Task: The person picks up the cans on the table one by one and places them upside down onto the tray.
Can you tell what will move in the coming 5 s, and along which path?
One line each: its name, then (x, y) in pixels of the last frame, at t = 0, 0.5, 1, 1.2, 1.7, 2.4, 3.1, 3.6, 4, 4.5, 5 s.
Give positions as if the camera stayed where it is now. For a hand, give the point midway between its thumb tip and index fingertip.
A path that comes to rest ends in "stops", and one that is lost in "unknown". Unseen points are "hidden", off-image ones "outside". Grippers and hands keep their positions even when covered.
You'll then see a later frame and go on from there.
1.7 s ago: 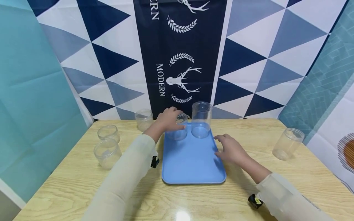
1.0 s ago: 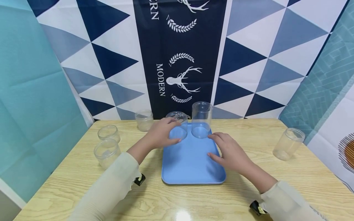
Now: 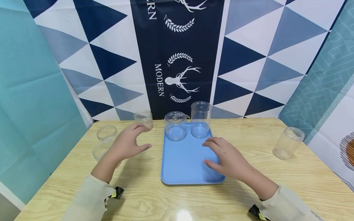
wide clear plastic can: (107, 155) (107, 155) (107, 155) (107, 155) (109, 155) (120, 155) (137, 154) (145, 154) (150, 152) (162, 152) (175, 151)
left hand: (155, 138) (134, 137) (124, 141) (123, 141) (121, 150) (131, 149) (143, 149) (151, 151) (156, 150) (168, 151) (176, 149)
right hand: (209, 154) (209, 155) (208, 156) (208, 156) (203, 160) (193, 160) (187, 159) (187, 156) (189, 152) (191, 149) (193, 143)

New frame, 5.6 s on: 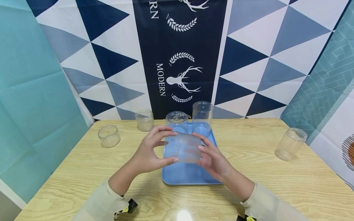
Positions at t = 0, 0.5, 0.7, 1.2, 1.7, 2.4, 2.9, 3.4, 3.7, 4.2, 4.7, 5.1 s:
wide clear plastic can: (184, 148) (191, 146) (194, 144) (204, 142) (210, 139) (212, 136) (209, 140) stops
left hand: (182, 147) (181, 146) (178, 143) (174, 148) (171, 154) (172, 158) (170, 155) stops
right hand: (201, 140) (208, 139) (212, 138) (220, 135) (224, 129) (224, 126) (214, 131) (210, 133) (209, 133) (205, 134) (205, 134) (208, 135)

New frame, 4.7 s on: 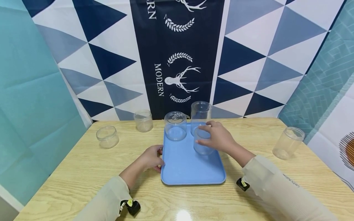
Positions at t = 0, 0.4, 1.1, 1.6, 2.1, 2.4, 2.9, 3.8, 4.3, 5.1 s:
left hand: (169, 155) (169, 155) (172, 150) (181, 152) (196, 164) (203, 169) (212, 173) (228, 180) (237, 179) (243, 173)
right hand: (203, 134) (206, 135) (218, 139) (228, 144) (242, 143) (254, 143) (274, 141) (294, 136) (293, 135) (291, 133)

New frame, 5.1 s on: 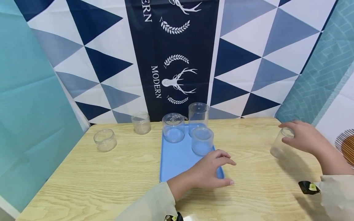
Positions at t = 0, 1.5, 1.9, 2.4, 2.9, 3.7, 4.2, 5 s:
tall narrow clear plastic can: (283, 143) (264, 152) (259, 153) (249, 152) (241, 153) (227, 153) (217, 150) (191, 145)
left hand: (240, 173) (246, 164) (242, 158) (239, 153) (236, 149) (221, 147) (209, 145) (187, 138)
right hand: (287, 133) (269, 140) (266, 142) (260, 144) (255, 147) (250, 151) (251, 140) (232, 148)

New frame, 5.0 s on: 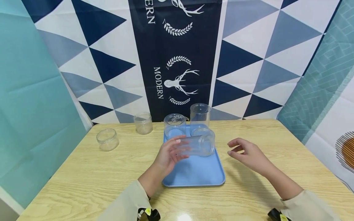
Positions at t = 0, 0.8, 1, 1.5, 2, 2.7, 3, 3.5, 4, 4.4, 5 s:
tall narrow clear plastic can: (193, 145) (173, 141) (170, 139) (168, 139) (171, 143) (176, 141) stops
left hand: (189, 139) (168, 131) (167, 128) (169, 128) (180, 133) (186, 130) (186, 130) (181, 133) (170, 136) (165, 137) (154, 131)
right hand: (234, 148) (223, 156) (224, 157) (223, 160) (223, 160) (223, 160) (223, 160) (223, 160) (222, 159) (217, 160) (202, 169)

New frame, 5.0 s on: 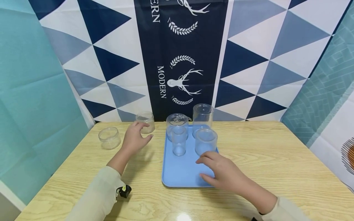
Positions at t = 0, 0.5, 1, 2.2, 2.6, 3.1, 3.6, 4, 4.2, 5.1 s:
short clear plastic can: (145, 122) (145, 122) (145, 122) (145, 123) (146, 125) (146, 129) (145, 135) (146, 141) (148, 143) (165, 145)
left hand: (156, 131) (153, 123) (151, 117) (149, 118) (149, 119) (152, 124) (151, 131) (152, 138) (154, 140) (168, 143)
right hand: (204, 170) (194, 170) (185, 170) (182, 173) (181, 174) (182, 176) (182, 172) (183, 169) (184, 169) (193, 153)

